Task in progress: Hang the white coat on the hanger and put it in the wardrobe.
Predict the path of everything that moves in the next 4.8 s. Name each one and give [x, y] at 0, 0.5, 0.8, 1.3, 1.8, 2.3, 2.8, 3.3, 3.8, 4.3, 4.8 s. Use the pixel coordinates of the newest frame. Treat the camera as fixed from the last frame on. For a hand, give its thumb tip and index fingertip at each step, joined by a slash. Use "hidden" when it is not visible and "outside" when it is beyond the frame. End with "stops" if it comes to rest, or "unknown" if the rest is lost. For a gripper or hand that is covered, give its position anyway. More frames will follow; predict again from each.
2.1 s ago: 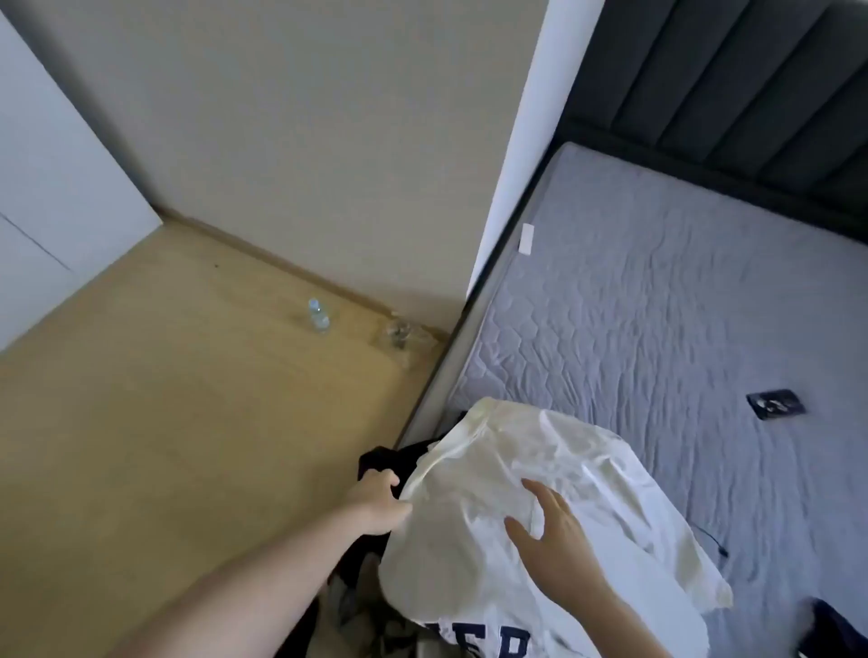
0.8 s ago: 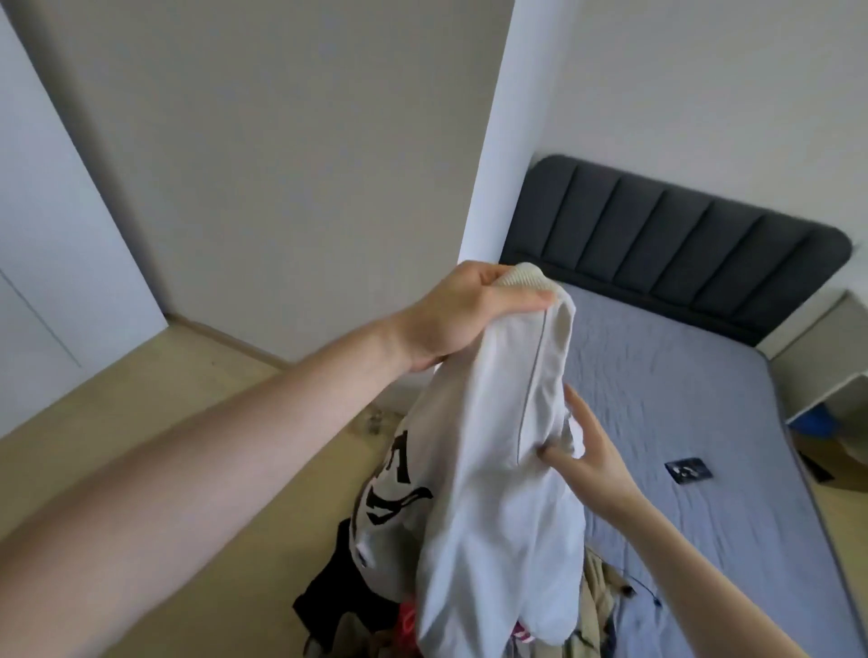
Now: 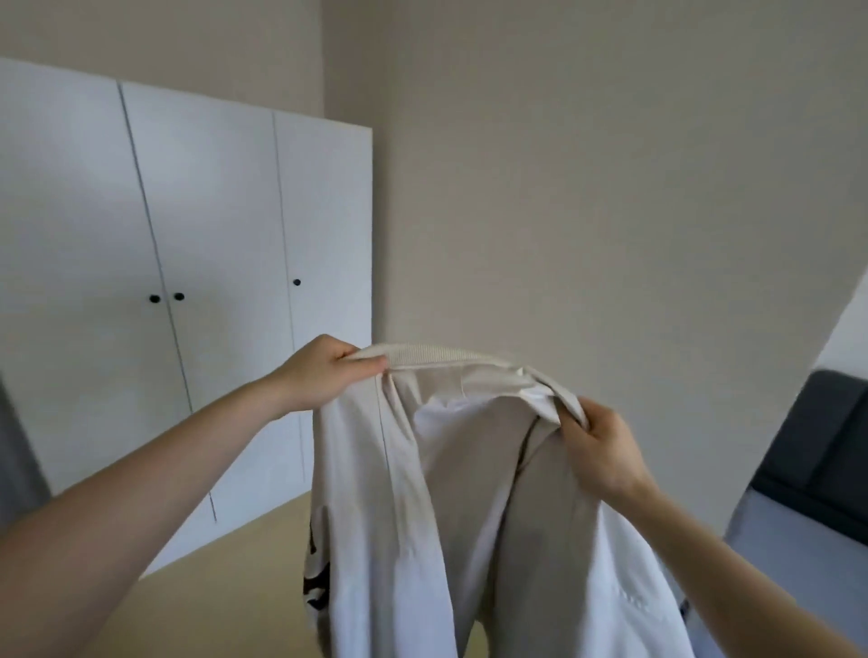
white coat with black lettering: [475, 516] [296, 435] [285, 388] [248, 338] [253, 315] [266, 318] [276, 333] [297, 358] [326, 350] [289, 337] [224, 342]
white middle wardrobe door: [217, 305] [217, 305] [217, 305] [217, 305] [217, 305] [225, 272] [231, 271] [282, 286] [310, 278] [308, 295] [308, 295]
white left wardrobe door: [81, 312] [81, 312] [81, 312] [81, 312] [81, 312] [81, 312] [81, 312] [81, 312] [81, 312] [81, 312] [54, 284]
left hand: [390, 361]/[338, 380] [316, 333]/[272, 329] [314, 315]/[273, 312] [228, 295]/[204, 313] [177, 300]/[172, 292] [186, 307]/[184, 299] [205, 314]/[210, 309] [272, 317]/[273, 320] [295, 331]/[316, 316] [170, 329]/[164, 311] [167, 312]/[165, 304]
right hand: [559, 406]/[564, 434] [390, 424]/[390, 423] [313, 368]/[312, 340] [263, 293]/[274, 302] [242, 284]/[245, 287] [258, 295]/[260, 288] [277, 309]/[271, 301] [313, 320]/[309, 310] [328, 314]/[326, 303] [280, 309]/[277, 296] [246, 314]/[243, 305]

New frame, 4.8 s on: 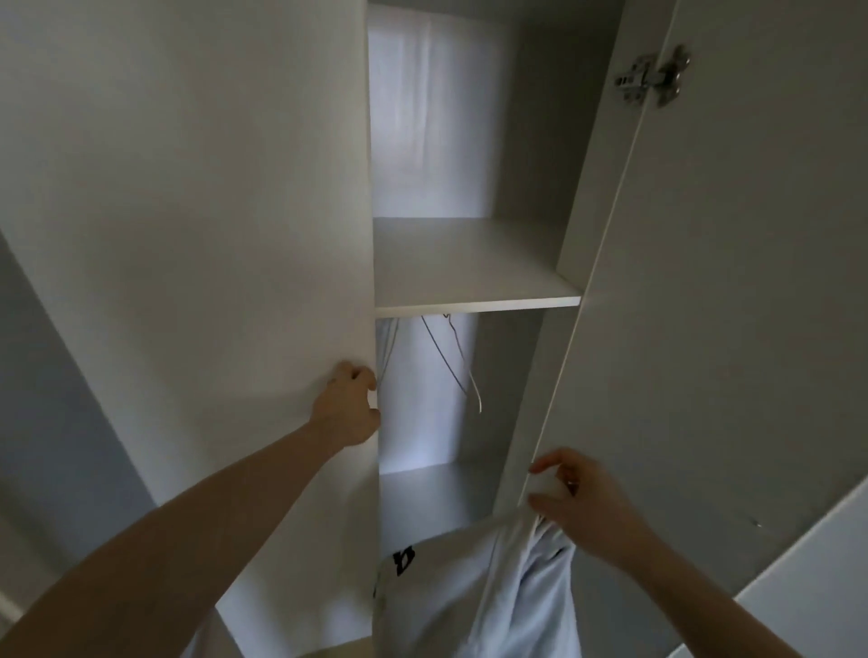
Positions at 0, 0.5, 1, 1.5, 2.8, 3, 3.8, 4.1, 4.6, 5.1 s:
white coat with black lettering: [481, 597] [454, 636] outside outside [341, 531] [340, 516] [329, 520] [340, 528] [344, 634] outside
pink wire hanger: [456, 355] [456, 355] [456, 355] [456, 355] [456, 355] [456, 355] [452, 349] [457, 346] [478, 448] [588, 523]
white left wardrobe door: [231, 312] [227, 339] [19, 494] outside [8, 421] stops
left hand: [371, 413]/[370, 391] [350, 496]/[350, 480] outside outside [354, 436]/[348, 443] [362, 438]/[360, 442] [310, 428]/[310, 432] [323, 432]/[324, 436] [385, 492]/[360, 499] [495, 555]/[456, 578]
right hand: [535, 502]/[533, 478] [479, 498]/[475, 478] [445, 611]/[426, 597] [382, 644]/[362, 641] [456, 404]/[470, 386] [449, 380]/[468, 361] [466, 369]/[456, 369] [478, 359]/[466, 362] [462, 518]/[474, 529] [516, 637]/[562, 655]

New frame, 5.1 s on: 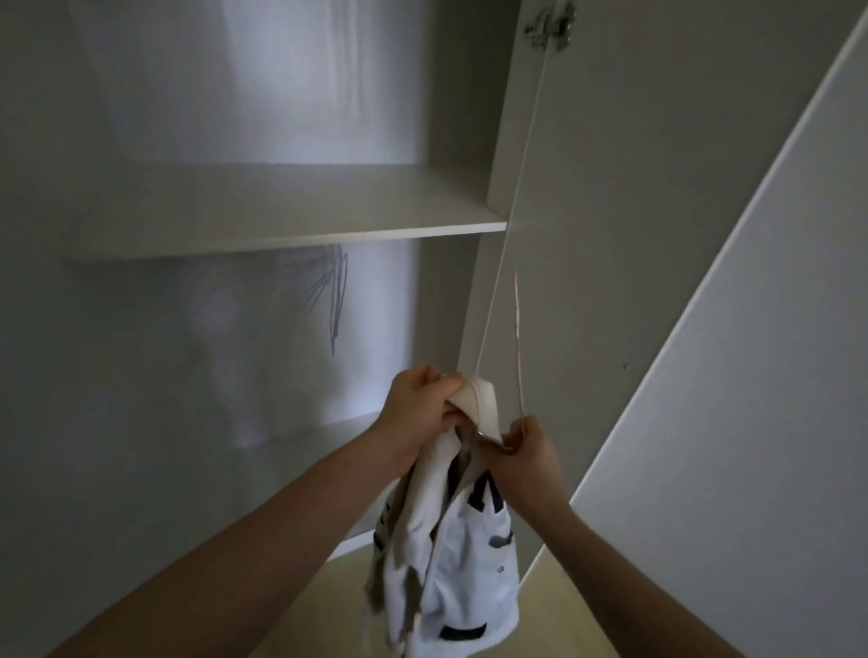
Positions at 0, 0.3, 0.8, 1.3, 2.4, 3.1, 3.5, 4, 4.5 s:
white coat with black lettering: [448, 529] outside outside outside outside outside outside outside outside
pink wire hanger: [519, 366] [557, 346] [537, 454] [606, 441] [562, 329] [646, 445] [723, 480] outside [708, 447]
left hand: [456, 387]/[431, 396] [456, 484]/[455, 490] outside [378, 654]/outside [398, 550]/[428, 536] [632, 477]/[620, 509] [603, 399]/[580, 442] [466, 557]/[413, 535] [540, 463]/[509, 509]
right hand: [474, 445]/[506, 448] [578, 480]/[595, 486] outside/[678, 636] outside/[735, 655] [644, 505]/[667, 523] [764, 610]/[794, 613] [844, 642]/[860, 655] outside outside

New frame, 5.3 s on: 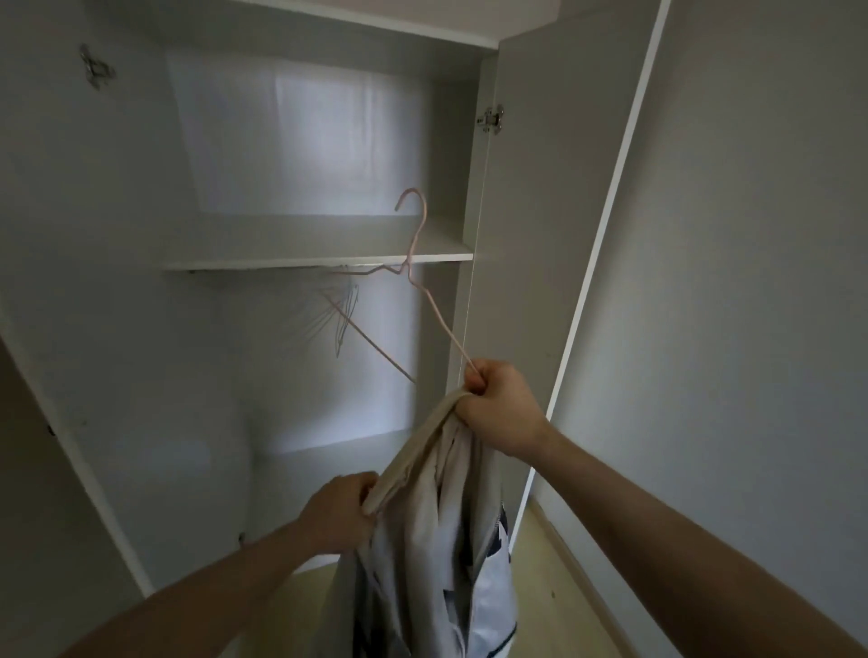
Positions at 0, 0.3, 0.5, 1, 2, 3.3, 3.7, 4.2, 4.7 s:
white coat with black lettering: [434, 543] [451, 546] [458, 526] [358, 485] [264, 513] [376, 489] [409, 452] [423, 469] [410, 490]
pink wire hanger: [410, 312] [470, 309] [512, 322] [529, 372] [449, 403] [448, 427] [477, 407] [524, 410] [515, 386]
left hand: [376, 520]/[378, 513] [342, 505]/[315, 531] [345, 426]/[341, 446] [386, 310]/[380, 332] [282, 304]/[252, 315] [382, 270]/[352, 306] [419, 443]/[382, 446] [472, 343]/[422, 331] [454, 317]/[402, 311]
right hand: [475, 405]/[485, 392] [517, 393]/[533, 382] [571, 406]/[589, 396] [601, 406]/[600, 454] [570, 426]/[548, 451] [486, 437]/[469, 453] [515, 422]/[493, 461] [556, 408]/[537, 438] [497, 523]/[491, 539]

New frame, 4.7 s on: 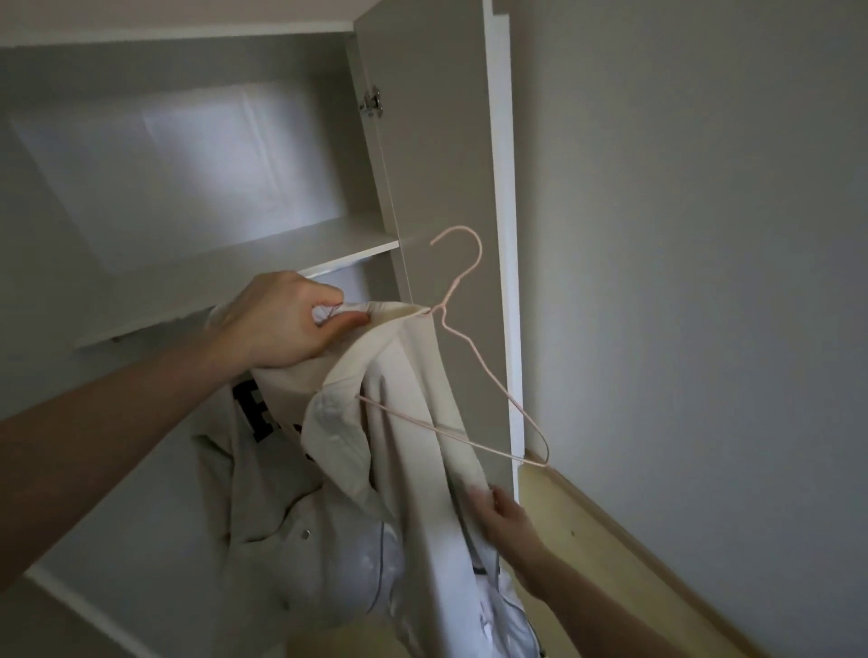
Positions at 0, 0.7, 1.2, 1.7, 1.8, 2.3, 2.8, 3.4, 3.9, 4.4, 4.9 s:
white coat with black lettering: [373, 488] [377, 444] [400, 450] [381, 458] [378, 458] [390, 445] [395, 405] [379, 378] [375, 371] [381, 369] [386, 377]
pink wire hanger: [441, 360] [324, 239] [363, 271] [319, 314] [324, 320] [358, 341] [352, 298] [339, 276] hidden hidden hidden
left hand: [361, 312]/[309, 321] [258, 302]/[233, 333] [284, 330]/[262, 359] [291, 356]/[278, 384] [300, 361]/[288, 382] [281, 339]/[285, 319] [255, 293]/[252, 271] [275, 280]/[263, 272] stops
right hand: [472, 490]/[471, 507] [315, 390]/[309, 396] [442, 319]/[446, 300] [403, 387]/[422, 406] [402, 391]/[417, 409] [407, 405]/[414, 422] [387, 356]/[384, 372] [369, 316]/[366, 327] [357, 301]/[353, 308] [358, 298]/[360, 306] [365, 313]/[368, 315]

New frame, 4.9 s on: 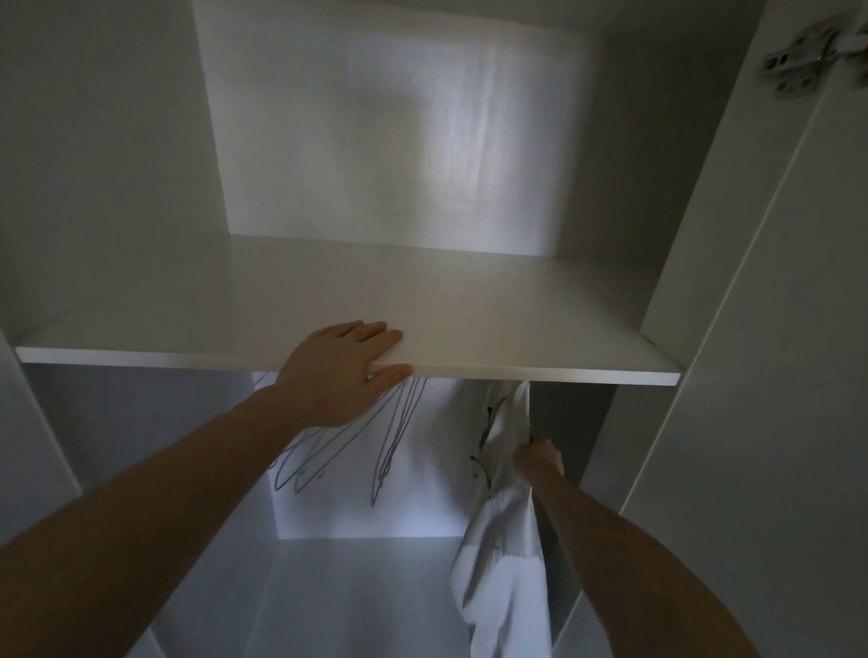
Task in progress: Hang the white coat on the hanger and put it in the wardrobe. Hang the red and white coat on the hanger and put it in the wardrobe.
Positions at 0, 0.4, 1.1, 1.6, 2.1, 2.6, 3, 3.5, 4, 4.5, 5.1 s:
white coat with black lettering: [502, 522] [494, 534] [468, 529] stops
white wire hanger: [396, 437] [396, 437] [396, 437] [396, 437] [395, 447] [409, 440] [418, 437] [442, 441] [438, 613] outside hidden
left hand: [404, 364]/[396, 330] [403, 366]/[392, 333] [366, 564]/[371, 523] [386, 488]/[378, 446] [386, 470]/[397, 444] [404, 454]/[387, 438] [421, 447]/[422, 446] [446, 455]/[447, 466] outside outside unknown
right hand: [528, 448]/[527, 446] [516, 489]/[530, 463] [491, 558]/[500, 521] [448, 524]/[464, 496] [456, 552]/[477, 524] [459, 556]/[479, 533] [477, 563]/[497, 538] [513, 618]/[525, 588] outside outside unknown

